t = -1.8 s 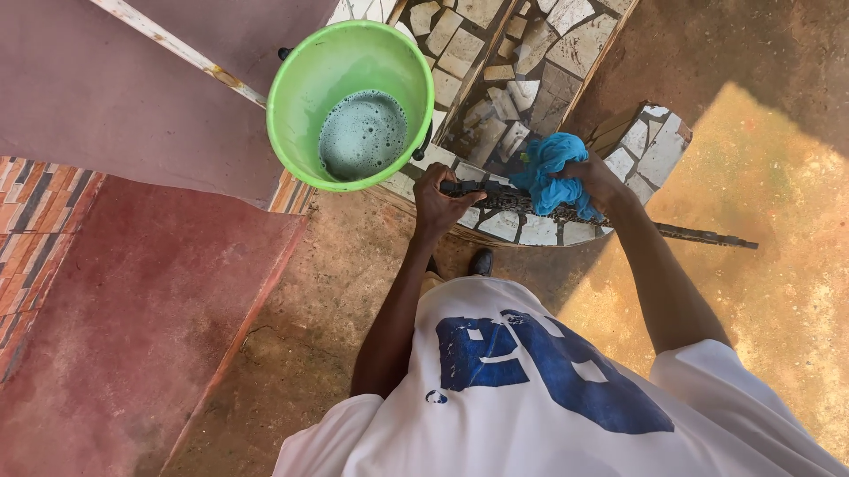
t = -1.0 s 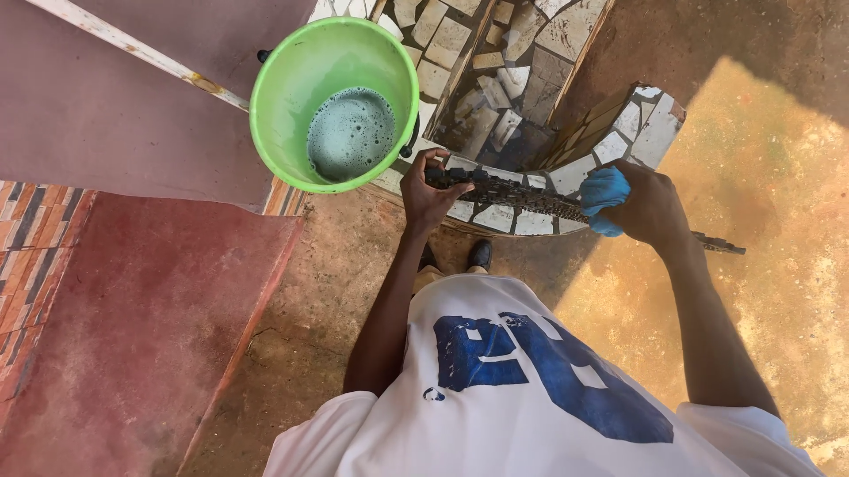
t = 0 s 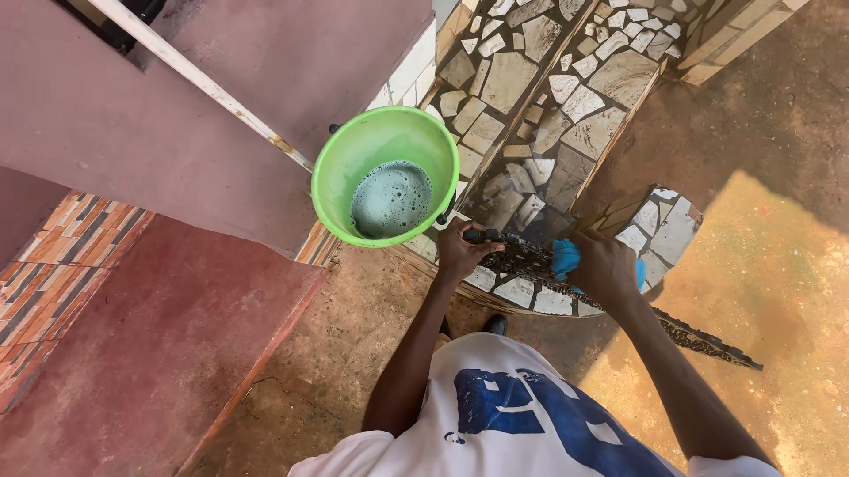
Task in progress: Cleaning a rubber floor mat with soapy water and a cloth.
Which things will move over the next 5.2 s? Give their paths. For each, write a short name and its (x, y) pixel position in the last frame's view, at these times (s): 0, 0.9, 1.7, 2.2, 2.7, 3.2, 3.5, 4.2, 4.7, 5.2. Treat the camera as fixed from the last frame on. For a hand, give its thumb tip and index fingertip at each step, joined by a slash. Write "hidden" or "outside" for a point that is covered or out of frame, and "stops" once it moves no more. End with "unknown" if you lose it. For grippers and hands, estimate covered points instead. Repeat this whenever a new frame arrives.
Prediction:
black rubber floor mat: (547, 268) (609, 245) (640, 229) (639, 221) (623, 242) (606, 242) (612, 249) (609, 249) (598, 250) (634, 259)
blue cloth: (570, 261) (691, 286) (568, 231) (569, 225) (537, 247) (497, 246) (507, 253) (635, 235) (615, 238) (761, 258)
left hand: (503, 245)/(482, 235) (503, 247)/(485, 237) (503, 254)/(488, 243) (496, 247)/(483, 236) (498, 253)/(486, 241) (484, 245)/(478, 237) (494, 258)/(485, 240) (497, 249)/(492, 232) (581, 256)/(581, 236) (594, 261)/(589, 248)
right hand: (578, 266)/(569, 239) (689, 282)/(700, 273) (575, 235)/(566, 211) (574, 229)/(568, 208) (555, 248)/(540, 222) (507, 253)/(493, 225) (520, 259)/(508, 233) (641, 237)/(645, 216) (623, 244)/(629, 222) (767, 255)/(775, 249)

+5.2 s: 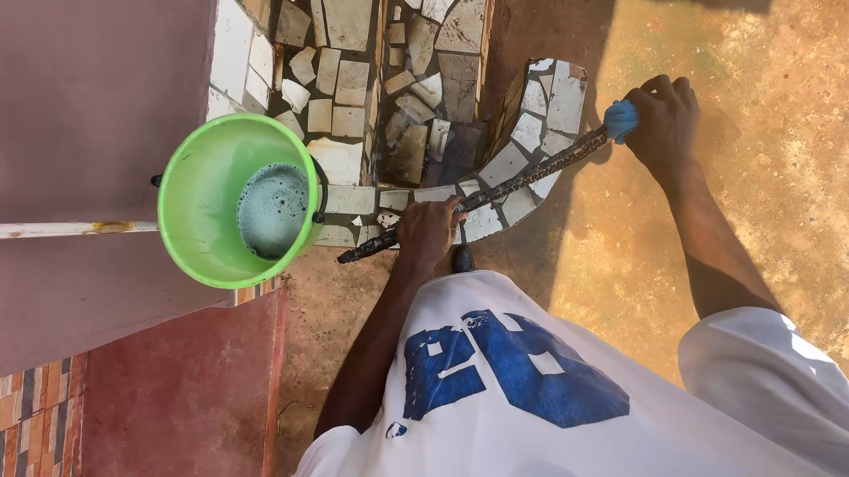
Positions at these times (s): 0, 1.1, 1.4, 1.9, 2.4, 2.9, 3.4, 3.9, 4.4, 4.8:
black rubber floor mat: (501, 189) (496, 186) (511, 170) (492, 182) (470, 186) (480, 185) (484, 178) (474, 187) (482, 184) (475, 158)
blue cloth: (620, 121) (549, 147) (447, 212) (581, 112) (496, 164) (543, 139) (552, 104) (501, 153) (588, 114) (585, 109)
left hand: (464, 213)/(457, 200) (462, 211)/(455, 198) (444, 214)/(437, 215) (449, 208)/(445, 199) (442, 210)/(436, 202) (445, 213)/(443, 193) (441, 214)/(445, 190) (442, 212)/(444, 189) (449, 216)/(443, 198) (417, 213)/(403, 197)
right hand: (624, 114)/(627, 105) (561, 147)/(554, 136) (461, 215)/(441, 191) (582, 106)/(587, 99) (489, 159)/(495, 148) (544, 128)/(548, 127) (549, 97)/(560, 90) (506, 146)/(501, 132) (588, 92)/(581, 80) (592, 71)/(600, 76)

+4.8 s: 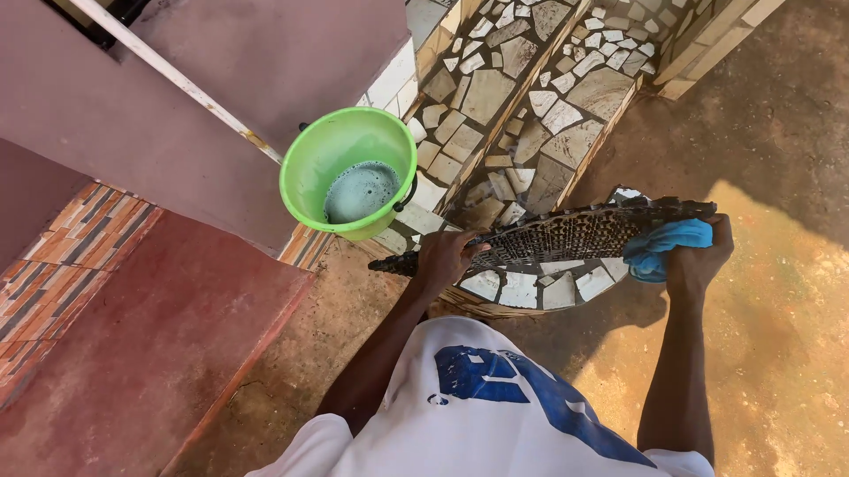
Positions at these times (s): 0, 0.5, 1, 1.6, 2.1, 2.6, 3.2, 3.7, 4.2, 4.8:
black rubber floor mat: (557, 236) (512, 217) (581, 252) (558, 200) (502, 240) (536, 227) (548, 225) (521, 202) (438, 203) (469, 203)
blue cloth: (663, 246) (521, 224) (496, 234) (485, 229) (527, 222) (645, 206) (646, 203) (449, 141) (358, 190) (363, 169)
left hand: (490, 251)/(483, 235) (451, 240)/(449, 224) (485, 233)/(488, 216) (481, 225)/(482, 201) (472, 233)/(467, 212) (473, 240)/(468, 220) (482, 238)/(475, 220) (478, 232)/(483, 218) (482, 243)/(490, 218) (495, 240)/(505, 226)
right hand: (682, 221)/(686, 228) (518, 221)/(520, 193) (496, 234)/(495, 204) (484, 226)/(478, 194) (525, 217)/(517, 185) (652, 190)/(649, 177) (650, 181)/(647, 172) (451, 143)/(424, 116) (368, 193)/(350, 178) (357, 184)/(361, 172)

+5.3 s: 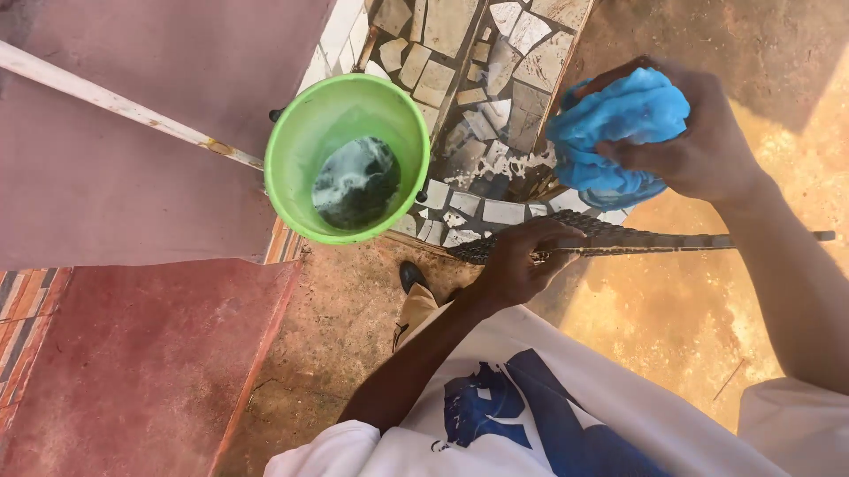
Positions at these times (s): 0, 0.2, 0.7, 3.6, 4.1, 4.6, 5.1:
black rubber floor mat: (617, 241) (657, 256) (739, 272) (582, 226) (598, 209) (584, 208) (610, 212)
blue cloth: (618, 135) (722, 198) (669, 250) hidden hidden hidden (714, 150)
left hand: (570, 254)/(580, 235) (596, 256)/(592, 231) (594, 250)/(593, 229) (557, 213)/(551, 208) (543, 217)/(546, 213) (536, 213)/(536, 209) (527, 230)/(529, 220)
right hand: (601, 156)/(591, 99) (672, 220)/(700, 160) (639, 254)/(655, 229) unknown

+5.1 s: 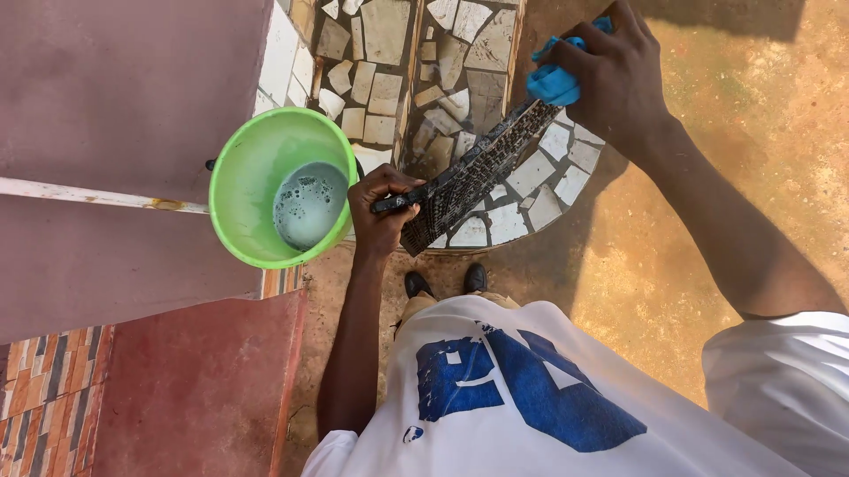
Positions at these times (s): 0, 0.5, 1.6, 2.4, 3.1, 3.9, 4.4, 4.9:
black rubber floor mat: (484, 166) (540, 134) (460, 200) (501, 192) (486, 190) (513, 165) (498, 192) (520, 137)
blue cloth: (557, 76) (454, 178) (475, 171) (630, 200) (613, 216) (515, 141) (492, 175) (438, 223)
left hand: (417, 207)/(410, 198) (411, 202)/(407, 192) (411, 206)/(404, 193) (386, 200)/(378, 175) (374, 195)/(367, 171) (439, 218)/(417, 162) (439, 227)/(444, 205) (441, 227)/(440, 217)
right hand: (557, 80)/(552, 68) (463, 175)/(445, 160) (484, 184)/(463, 154) (620, 196)/(605, 161) (584, 209)/(584, 181) (512, 156)/(505, 136) (498, 188)/(481, 168) (449, 228)/(433, 210)

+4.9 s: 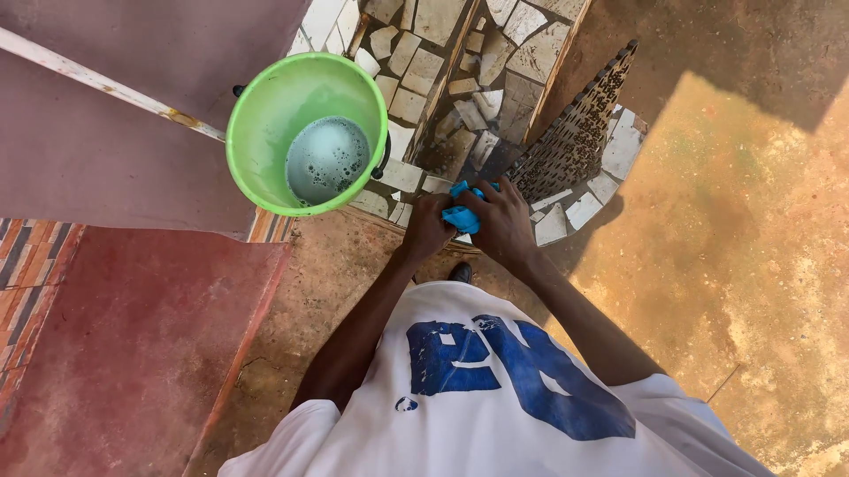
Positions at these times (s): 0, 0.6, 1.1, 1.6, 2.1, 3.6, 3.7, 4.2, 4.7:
black rubber floor mat: (564, 148) (563, 155) (529, 189) (527, 190) (545, 203) (551, 184) (533, 184) (598, 163) (536, 227)
blue cloth: (462, 211) (470, 210) (553, 157) (546, 181) (674, 164) (719, 167) (698, 151) (484, 155) (528, 177)
left hand: (461, 216)/(463, 205) (457, 223)/(470, 196) (409, 222)/(430, 201) (506, 199)/(511, 192) (511, 211)/(513, 205) (464, 190)/(458, 172) (449, 189)/(442, 176) (476, 181)/(467, 146) (495, 200)/(491, 180)
right hand: (471, 219)/(461, 196) (482, 215)/(464, 194) (573, 166)/(558, 145) (564, 196)/(556, 175) (683, 175)/(680, 156) (678, 180)/(699, 166) (664, 162)/(688, 151) (505, 166)/(501, 147) (503, 206)/(511, 159)

